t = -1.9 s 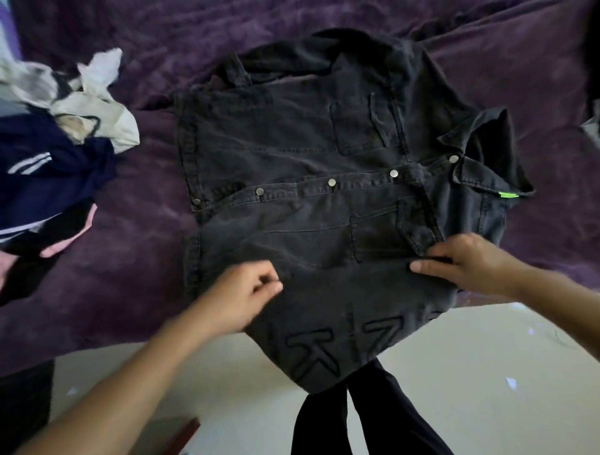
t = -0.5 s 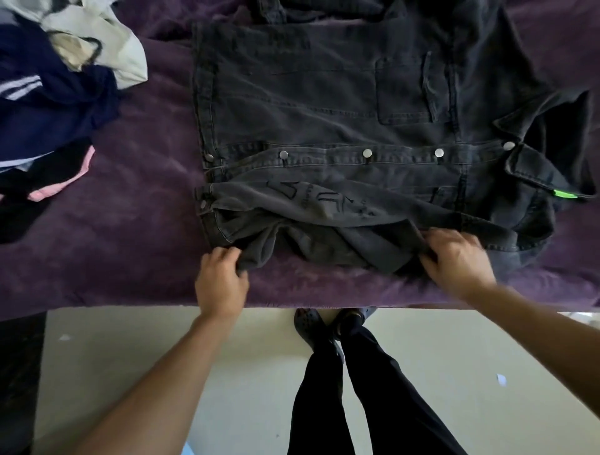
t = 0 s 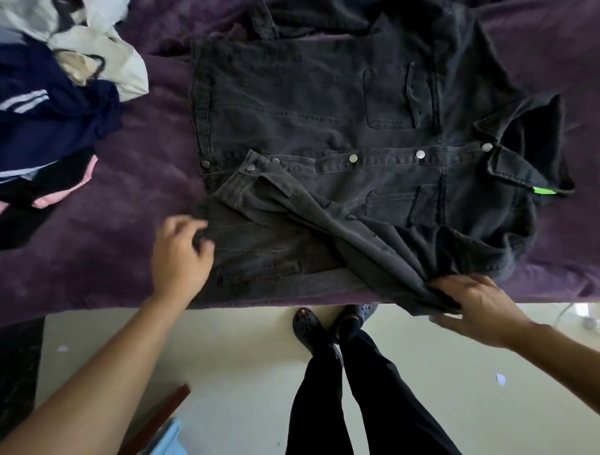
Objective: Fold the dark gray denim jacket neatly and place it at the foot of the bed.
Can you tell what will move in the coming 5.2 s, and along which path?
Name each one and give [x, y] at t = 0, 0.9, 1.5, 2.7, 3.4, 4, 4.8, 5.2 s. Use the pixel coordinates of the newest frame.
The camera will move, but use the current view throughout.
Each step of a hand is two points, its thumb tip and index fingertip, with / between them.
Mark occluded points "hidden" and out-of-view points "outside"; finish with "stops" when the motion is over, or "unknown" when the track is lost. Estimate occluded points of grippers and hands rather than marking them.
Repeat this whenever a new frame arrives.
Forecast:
dark gray denim jacket: [366, 159] [367, 170] [359, 168] [349, 96] [341, 93] [350, 110] [360, 72] [316, 79]
left hand: [202, 242]/[202, 225] [267, 265]/[260, 235] [230, 288]/[247, 253] [251, 76]/[244, 57] [260, 9]/outside [274, 94]/[271, 69] [312, 89]/[322, 90] [323, 106]/[320, 85]
right hand: [434, 319]/[432, 287] [394, 252]/[401, 214] [409, 287]/[406, 255] [380, 79]/[380, 54] [447, 1]/outside [410, 91]/[416, 68] [456, 20]/[453, 6] [367, 62]/[372, 30]

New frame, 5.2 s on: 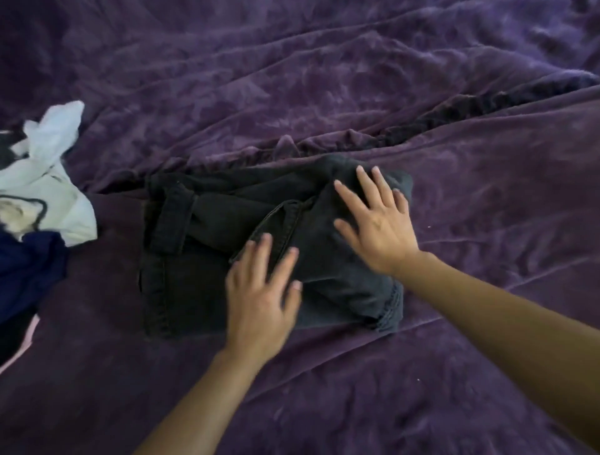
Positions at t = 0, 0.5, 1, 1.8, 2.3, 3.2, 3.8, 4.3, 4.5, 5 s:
dark gray denim jacket: [281, 244] [276, 249] [183, 267] [162, 261] [160, 254] outside hidden outside outside outside
left hand: [291, 280]/[287, 249] [303, 281]/[317, 257] [171, 258]/[196, 255] [176, 294]/[162, 254] [171, 237]/[135, 213] outside/[448, 444] unknown
right hand: [339, 218]/[341, 181] [399, 222]/[413, 217] [235, 201]/[275, 182] [193, 230]/[195, 193] [222, 245]/[260, 211] outside unknown

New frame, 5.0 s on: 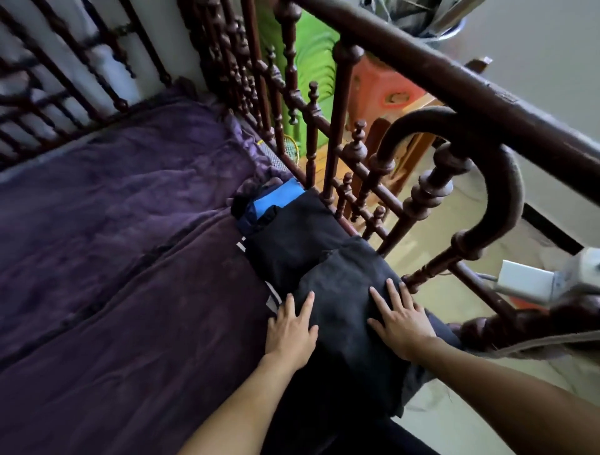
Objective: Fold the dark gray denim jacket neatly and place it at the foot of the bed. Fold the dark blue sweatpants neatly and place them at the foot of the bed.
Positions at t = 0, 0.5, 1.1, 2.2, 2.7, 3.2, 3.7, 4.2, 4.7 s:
dark gray denim jacket: [349, 328] [369, 321] stops
left hand: [316, 323]/[309, 291] outside unknown
right hand: [367, 317]/[373, 287] [248, 404]/[248, 382] outside outside outside outside outside unknown

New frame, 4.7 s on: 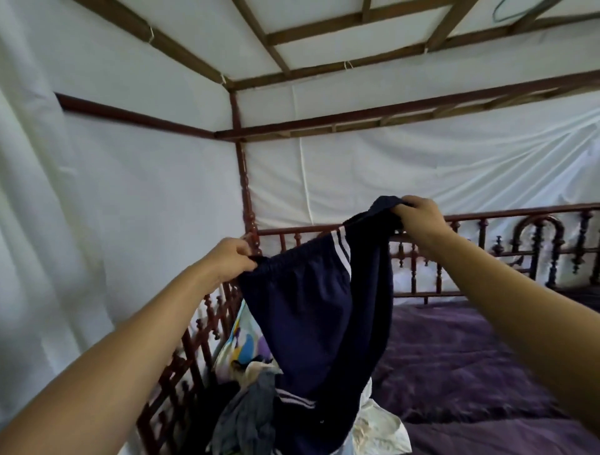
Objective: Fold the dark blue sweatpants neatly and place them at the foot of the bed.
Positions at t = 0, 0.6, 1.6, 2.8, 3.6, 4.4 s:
dark blue sweatpants with white stripes: [323, 324] [384, 339] [365, 347] [341, 344] [574, 454] outside
left hand: [250, 270]/[247, 264] [332, 289]/[341, 291] [296, 286]/[281, 296] [281, 264]/[292, 239] [540, 338]/[549, 340] outside
right hand: [392, 210]/[383, 212] [433, 203]/[421, 227] [426, 242]/[405, 234] [464, 304]/[458, 291] outside outside

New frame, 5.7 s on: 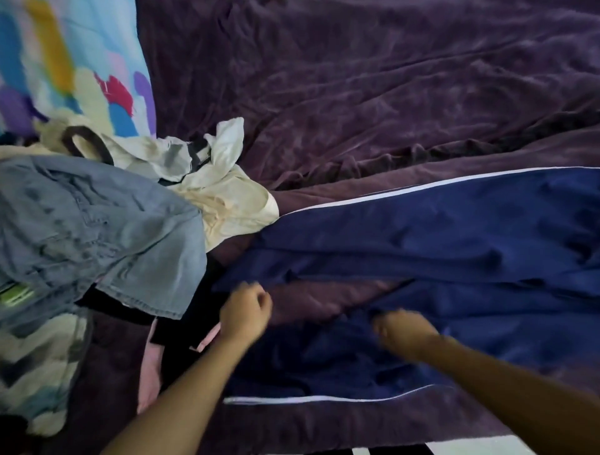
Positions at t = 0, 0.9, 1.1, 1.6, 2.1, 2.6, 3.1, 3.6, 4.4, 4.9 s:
dark blue sweatpants with white stripes: [431, 277] [420, 274] [420, 271] [421, 268] [432, 270] [478, 288] [478, 265] [442, 250] [433, 243] [357, 241]
left hand: [268, 295]/[265, 301] [251, 238]/[240, 227] [178, 219]/[162, 209] [313, 387]/[316, 347] [485, 384]/[476, 357] [481, 400]/[488, 391] [462, 289]/[456, 282] [459, 226]/[450, 212] [295, 360]/[277, 324] [221, 239]/[218, 239]
right hand: [379, 332]/[378, 330] [361, 202]/[356, 193] [352, 203]/[346, 179] [444, 395]/[435, 359] outside outside outside outside [428, 282]/[421, 274] [343, 208]/[343, 210]

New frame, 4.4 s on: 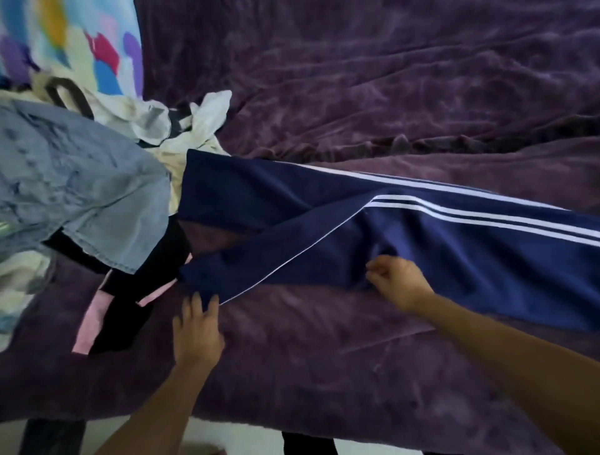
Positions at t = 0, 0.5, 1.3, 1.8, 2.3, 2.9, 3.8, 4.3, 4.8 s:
dark blue sweatpants with white stripes: [394, 239] [315, 226] [346, 229] [422, 245] [405, 248] [418, 238] [388, 239] [337, 217] [338, 211]
left hand: [224, 330]/[214, 292] [172, 201]/[171, 201] [188, 172]/[180, 175] [352, 266]/[346, 242] [447, 285]/[446, 256] [429, 270]/[425, 254] [376, 261]/[378, 247] [245, 254]/[247, 243] [293, 271]/[298, 223]
right hand: [369, 275]/[367, 267] [298, 187]/[296, 189] [290, 218]/[305, 190] [411, 299]/[429, 277] outside [570, 233]/outside [482, 231]/[496, 231] [281, 219]/[290, 201] [329, 300]/[332, 246]

